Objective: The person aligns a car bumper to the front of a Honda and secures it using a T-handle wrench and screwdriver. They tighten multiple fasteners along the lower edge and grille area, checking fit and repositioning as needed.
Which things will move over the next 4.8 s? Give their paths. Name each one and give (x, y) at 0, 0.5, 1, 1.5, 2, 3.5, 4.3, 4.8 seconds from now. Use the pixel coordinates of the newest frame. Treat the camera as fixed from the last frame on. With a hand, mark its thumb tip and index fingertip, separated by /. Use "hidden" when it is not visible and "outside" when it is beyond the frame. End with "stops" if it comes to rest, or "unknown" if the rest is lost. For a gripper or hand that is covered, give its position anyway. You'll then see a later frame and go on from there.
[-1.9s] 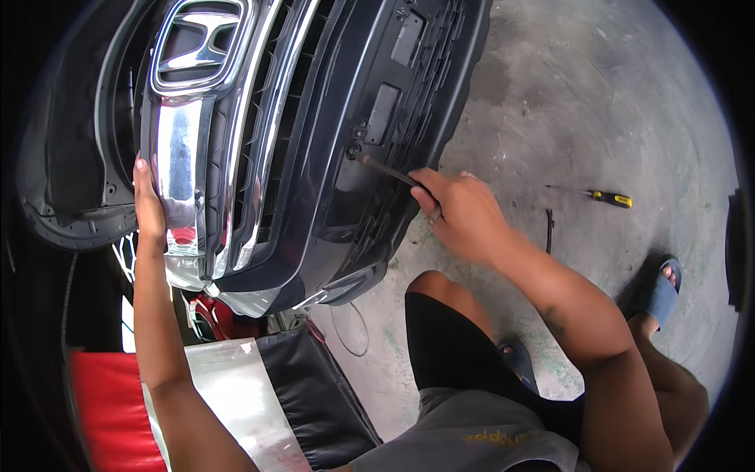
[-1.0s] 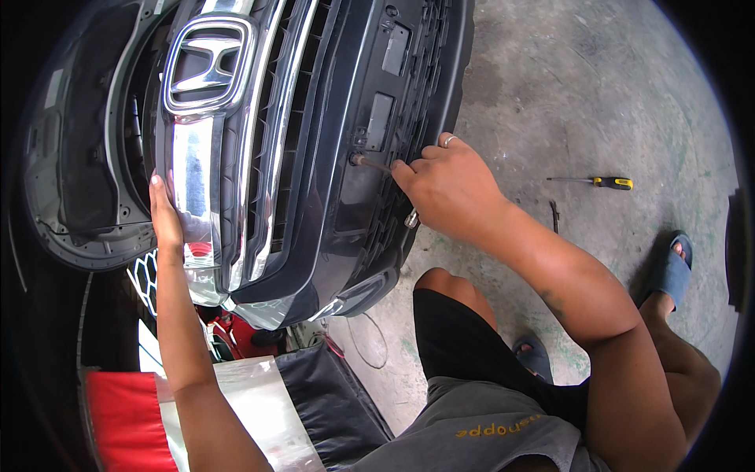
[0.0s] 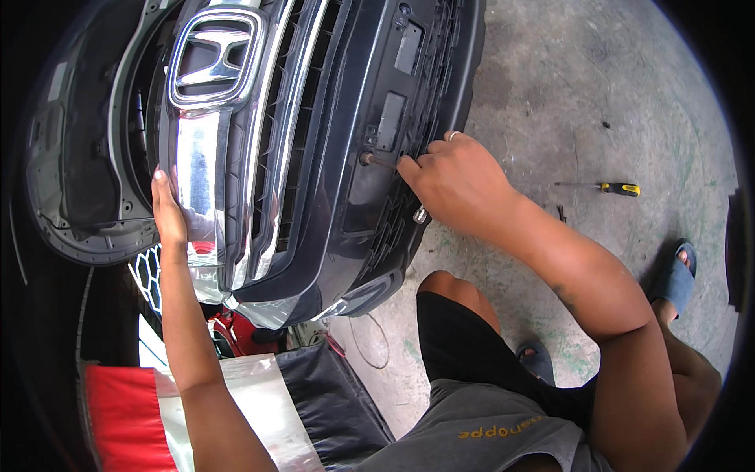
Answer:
T-handle socket wrench: (403, 171) (414, 171) (418, 166) (420, 172) (430, 170) (432, 169) (424, 179) (424, 169)
left hand: (157, 170)/(162, 165) (365, 177)/(316, 131) (365, 175)/(313, 123) (391, 174)/(394, 154) stops
right hand: (427, 181)/(426, 172) (410, 158)/(399, 175) (423, 159)/(402, 172) (458, 135)/(407, 178) (433, 167)/(440, 210) (444, 160)/(461, 206) (429, 182)/(465, 189) (428, 189)/(451, 186)

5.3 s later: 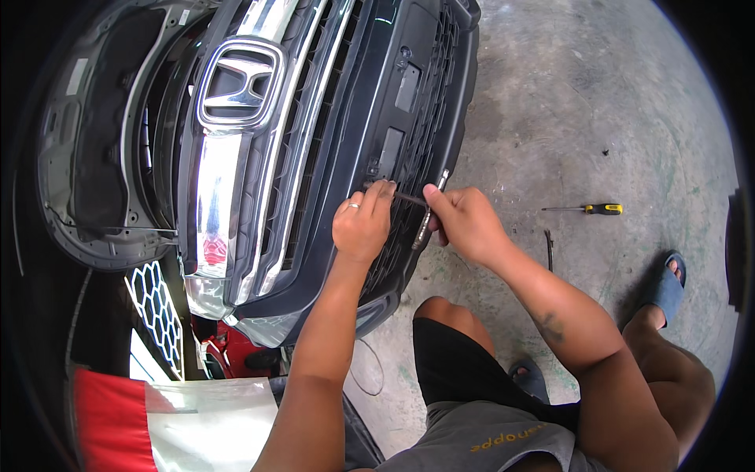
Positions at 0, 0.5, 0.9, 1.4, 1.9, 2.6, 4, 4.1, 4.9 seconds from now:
T-handle socket wrench: (415, 201) (418, 204) (414, 199) (418, 203) (415, 198) (415, 197) (403, 196) (413, 189) (421, 178)
left hand: (385, 198)/(388, 186) (391, 202)/(389, 188) (388, 201)/(389, 184) (396, 203)/(396, 190) (406, 238)/(399, 227) (357, 256)/(376, 238) (347, 248)/(378, 235) (352, 245)/(381, 234) (375, 222)/(392, 213)
right hand: (421, 197)/(444, 224) (422, 204)/(441, 232) (421, 213)/(445, 217) (430, 205)/(446, 236) (434, 210)/(444, 206) (433, 208)/(441, 201) (417, 197)/(430, 186) (423, 184)/(430, 195) (436, 186)/(440, 178)

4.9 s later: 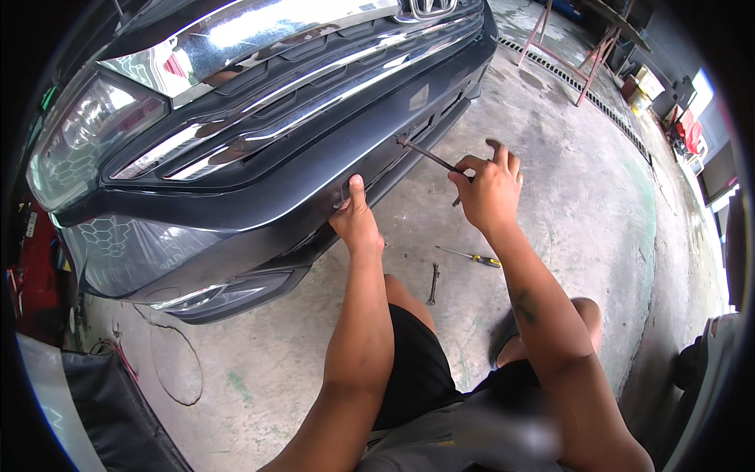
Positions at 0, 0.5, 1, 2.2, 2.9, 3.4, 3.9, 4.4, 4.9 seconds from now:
T-handle socket wrench: (446, 165) (440, 159) (442, 170) (438, 150) (438, 154) (447, 161) (440, 151) (438, 156) (445, 159)
left hand: (355, 177)/(340, 183) (356, 171)/(351, 178) (362, 170)/(347, 170) stops
right hand: (458, 177)/(462, 174) (447, 168)/(452, 161) (436, 166)/(441, 171) (433, 152)/(441, 151) (423, 148)/(437, 143) (423, 149)/(433, 151) (425, 139)/(438, 142) (423, 146)/(432, 141) (421, 142)/(421, 153)

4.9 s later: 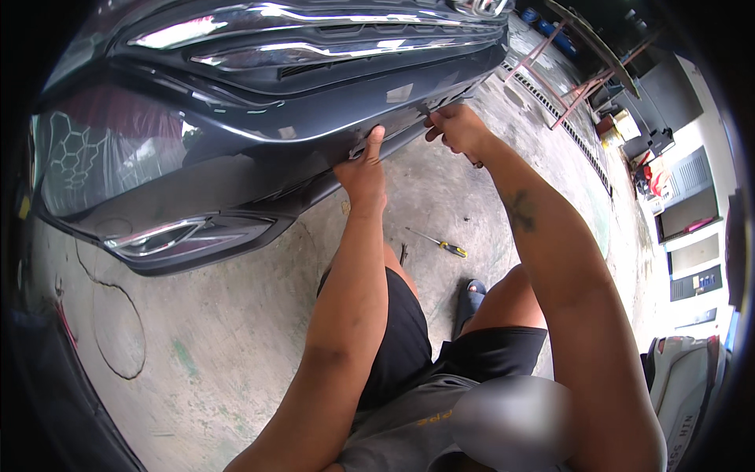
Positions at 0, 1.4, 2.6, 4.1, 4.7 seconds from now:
T-handle socket wrench: (455, 135) (420, 240) (401, 253) stops
left hand: (380, 127)/(352, 123) (334, 126)/(313, 146) (336, 129)/(305, 152) (329, 127)/(288, 153) (391, 186)/(379, 183)
right hand: (430, 116)/(426, 127) (389, 200)/(389, 196) (362, 217)/(359, 218) (454, 219)/(462, 226) (445, 150)/(440, 146)

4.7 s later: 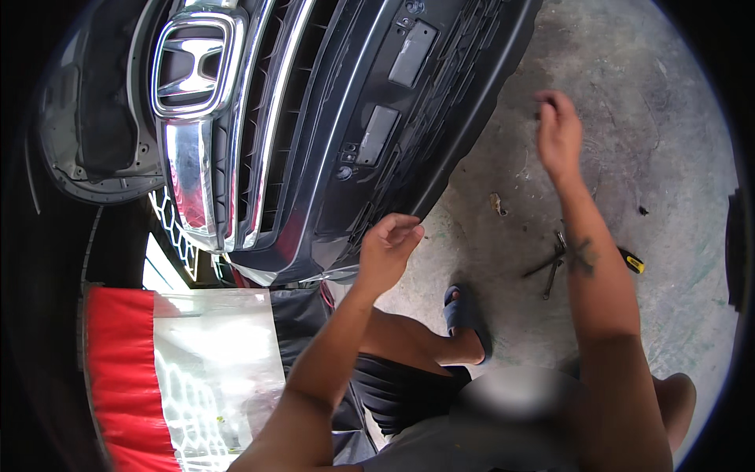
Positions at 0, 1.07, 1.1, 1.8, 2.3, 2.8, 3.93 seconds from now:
left hand: (419, 232)/(415, 227) (273, 203)/(222, 195) (272, 203)/(222, 194) (271, 206)/(228, 205) (355, 191)/(407, 192) (327, 208)/(379, 210) (324, 200)/(364, 183)
right hand: (548, 105)/(542, 99) (385, 154)/(412, 160) (384, 153)/(412, 160) (381, 151)/(409, 159) (384, 148)/(409, 155) (384, 148)/(410, 155) (424, 151)/(433, 135)

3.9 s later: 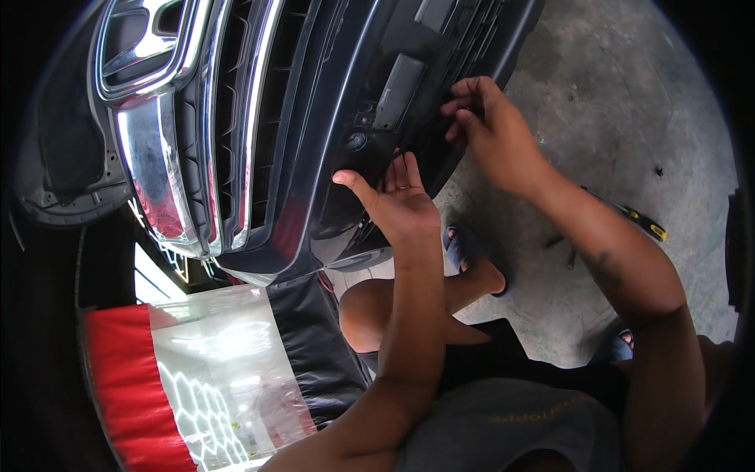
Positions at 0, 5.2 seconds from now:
right hand: (449, 112)/(456, 94) (389, 154)/(415, 148)

